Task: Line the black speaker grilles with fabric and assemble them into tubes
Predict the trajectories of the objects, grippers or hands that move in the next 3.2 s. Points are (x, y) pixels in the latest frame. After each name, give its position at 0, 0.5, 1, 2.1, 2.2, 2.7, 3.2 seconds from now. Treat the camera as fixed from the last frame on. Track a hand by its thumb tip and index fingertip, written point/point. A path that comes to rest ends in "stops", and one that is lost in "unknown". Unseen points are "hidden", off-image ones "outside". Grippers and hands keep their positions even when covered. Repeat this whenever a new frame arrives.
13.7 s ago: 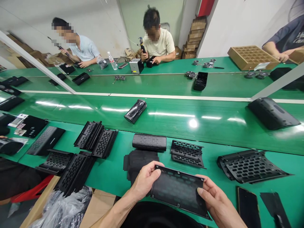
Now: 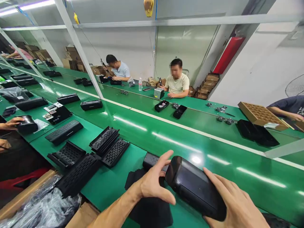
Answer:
black tubular speaker body: (195, 187) (200, 197) outside outside outside outside outside
left hand: (173, 195)/(169, 153) (170, 192)/(168, 160) (169, 188)/(166, 189) (169, 209)/(167, 199) (168, 214)/(166, 197) (166, 219)/(164, 194) (164, 205)/(164, 188)

